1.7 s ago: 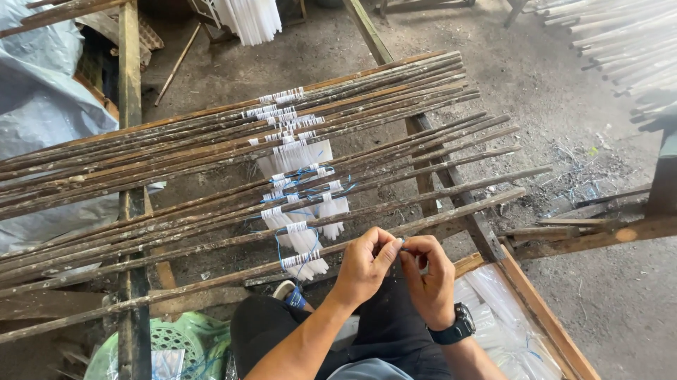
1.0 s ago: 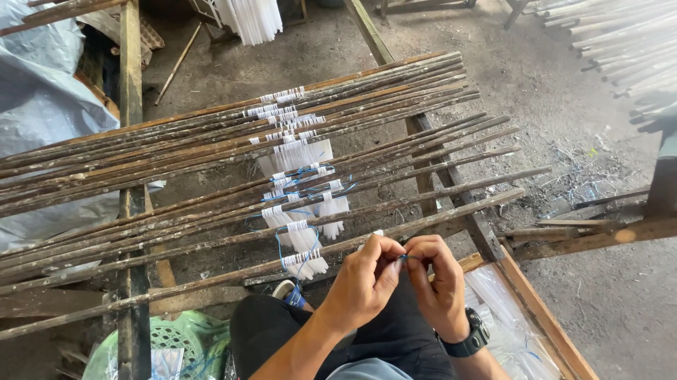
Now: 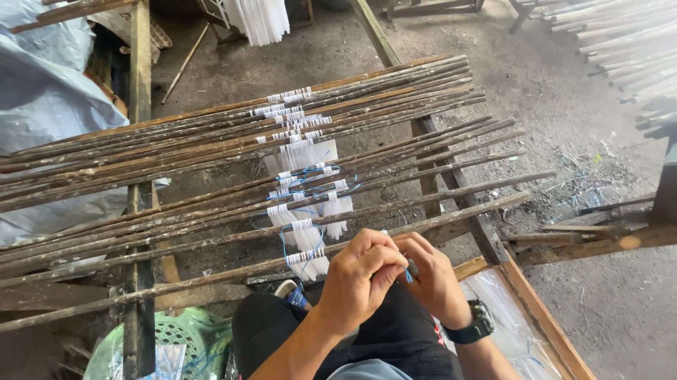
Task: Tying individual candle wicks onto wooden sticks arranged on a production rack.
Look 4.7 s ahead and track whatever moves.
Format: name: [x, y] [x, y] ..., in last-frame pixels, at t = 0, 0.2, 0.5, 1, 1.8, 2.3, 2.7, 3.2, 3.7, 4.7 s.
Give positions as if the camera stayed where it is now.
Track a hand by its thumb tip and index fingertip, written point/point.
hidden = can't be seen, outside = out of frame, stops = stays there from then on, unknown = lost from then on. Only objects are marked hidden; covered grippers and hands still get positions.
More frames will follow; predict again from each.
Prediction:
blue plastic string: [408, 274] [388, 254] [423, 246] [394, 257] [395, 247] stops
left hand: [401, 260]/[403, 261] [393, 250]/[394, 251] [396, 246]/[392, 242] [380, 269]/[377, 270] [346, 347]/[400, 338] unknown
right hand: [394, 262]/[394, 257] [398, 248]/[398, 250] [402, 242]/[402, 246] [389, 254]/[386, 257] [450, 239]/[446, 234] [439, 238]/[436, 235] [420, 252]/[416, 249] [322, 256]/[321, 246] [331, 258]/[333, 247] [316, 266]/[309, 249]

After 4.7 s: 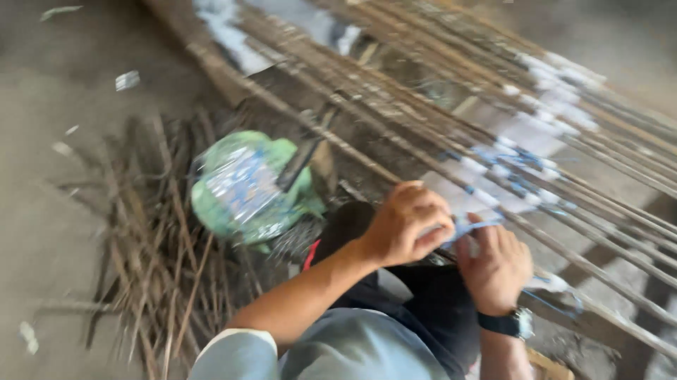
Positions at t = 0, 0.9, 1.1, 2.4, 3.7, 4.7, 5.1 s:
blue plastic string: hidden [252, 171] [252, 170] [417, 209] [428, 246] [443, 172] [447, 172]
bundle of thin white candles: hidden [428, 219] [426, 217] [464, 228] [464, 228] [442, 224] [437, 219]
left hand: [450, 236]/[446, 231] [253, 184]/[246, 187] [245, 182]/[248, 186] [430, 242]/[420, 248] [438, 227]/[434, 233] [441, 169]/[438, 171] [443, 170]/[439, 173]
right hand: [461, 236]/[470, 219] [459, 222]/[471, 219] [463, 220]/[471, 220] [456, 310]/[456, 285] [520, 267]/[520, 251] [469, 225]/[472, 227] [447, 218]/[472, 228]

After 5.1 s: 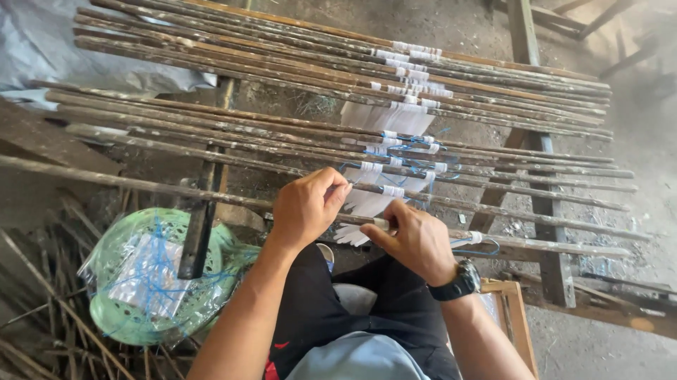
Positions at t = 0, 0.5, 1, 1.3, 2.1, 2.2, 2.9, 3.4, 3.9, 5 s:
blue plastic string: [348, 188] hidden hidden hidden [324, 242] [324, 242] [376, 226] [384, 226] [389, 225] [394, 227]
bundle of thin white candles: [360, 232] [360, 231] [359, 232] [361, 233] [363, 232] [363, 232] [380, 231] [386, 228] [390, 227] [388, 235]
left hand: [344, 187]/[342, 190] [338, 184]/[337, 188] [340, 184]/[336, 191] [343, 187]/[336, 192] [346, 192]/[337, 197] [348, 197]/[341, 201] [371, 230]/[363, 231] [376, 228]/[367, 231] [383, 228]/[374, 231] [393, 230]/[384, 227]
right hand: [368, 226]/[393, 223] [387, 218]/[395, 227] [393, 223]/[397, 225] [393, 222]/[399, 221] [397, 226]/[406, 228] [397, 225]/[406, 229] [397, 225]/[404, 228] [397, 225]/[402, 230] [397, 227]/[402, 230] [407, 216]/[411, 224]

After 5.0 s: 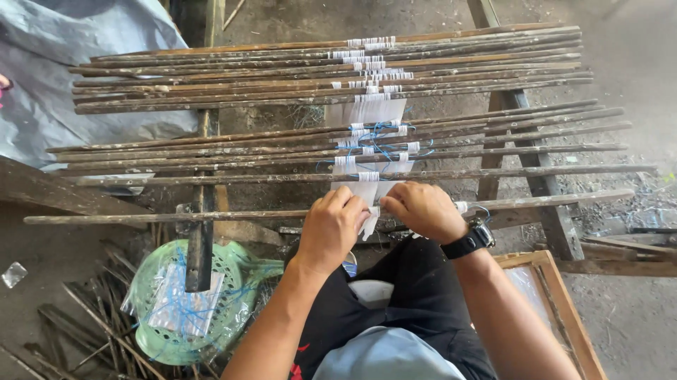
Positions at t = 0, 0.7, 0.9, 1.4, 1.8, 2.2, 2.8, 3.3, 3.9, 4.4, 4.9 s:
blue plastic string: [372, 211] [344, 215] [336, 205] [416, 193] [408, 209] [391, 209] [381, 213] [363, 218] stops
left hand: [369, 214]/[361, 213] [326, 224]/[322, 223] [316, 203]/[312, 207] [431, 201]/[426, 196] [411, 195]/[404, 195] [380, 215]/[376, 215] [374, 220]/[370, 219] [370, 222]/[368, 223] [360, 226]/[359, 228] [354, 225]/[353, 227] [360, 224]/[359, 227]
right hand: [384, 198]/[393, 206] [421, 183]/[412, 193] [432, 177]/[423, 190] [438, 190]/[439, 201] [428, 204]/[433, 188] [416, 213]/[420, 211] [395, 211]/[403, 209] [405, 213]/[412, 213] stops

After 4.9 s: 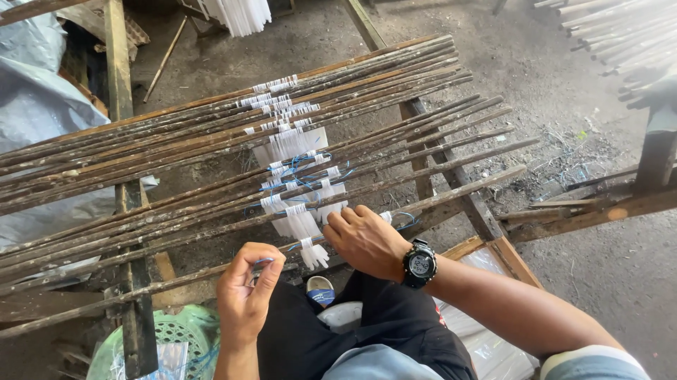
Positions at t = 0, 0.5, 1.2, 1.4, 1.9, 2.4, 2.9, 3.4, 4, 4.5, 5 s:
blue plastic string: [288, 249] [288, 249] [289, 248] [289, 248] [289, 247] [290, 249] [287, 250] [298, 244] [317, 255] [300, 249] [323, 250]
left hand: [278, 260]/[277, 264] [277, 261]/[278, 264] [278, 262]/[278, 264] [278, 262]/[278, 264] [279, 262]/[278, 264] [279, 264]/[279, 266] [279, 260]/[279, 264] [308, 246]/[307, 246] [326, 258]/[326, 253] [314, 250]/[313, 250] [317, 251]/[315, 251]
right hand: [334, 234]/[339, 237] [334, 235]/[337, 239] [333, 233]/[337, 238] [333, 233]/[336, 238] [333, 233]/[336, 238] [339, 227]/[338, 231] [342, 228]/[345, 227] [335, 255]/[341, 266] [340, 255]/[347, 262] [359, 216]/[351, 207] [335, 245]/[335, 249]

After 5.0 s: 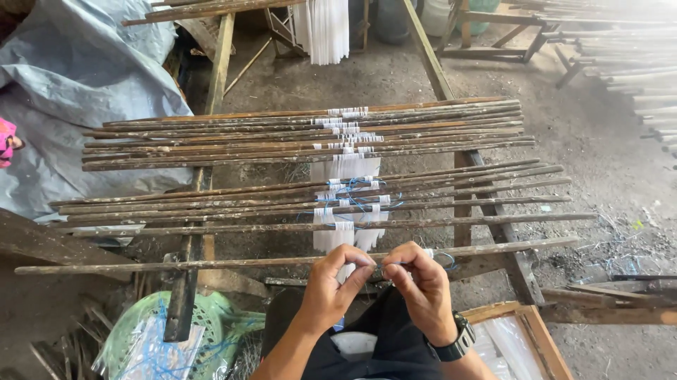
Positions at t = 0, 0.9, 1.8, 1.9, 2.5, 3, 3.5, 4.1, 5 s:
blue plastic string: [378, 268] [387, 269] [391, 272] [391, 272] [395, 270] [391, 296] [357, 303] [378, 291] [375, 279]
left hand: [372, 267]/[369, 267] [387, 271]/[381, 271] [391, 277]/[384, 277] [391, 277]/[384, 278] [394, 280]/[388, 280] [385, 296]/[386, 294] [364, 340]/[367, 343] [377, 280]/[374, 281] [371, 276]/[368, 286]
right hand: [390, 266]/[387, 269] [393, 271]/[391, 271] [397, 274]/[398, 276] [398, 274]/[398, 277] [401, 274]/[402, 277] [400, 293]/[403, 302] [367, 310]/[360, 322] [386, 296]/[388, 307] [383, 277]/[384, 285]

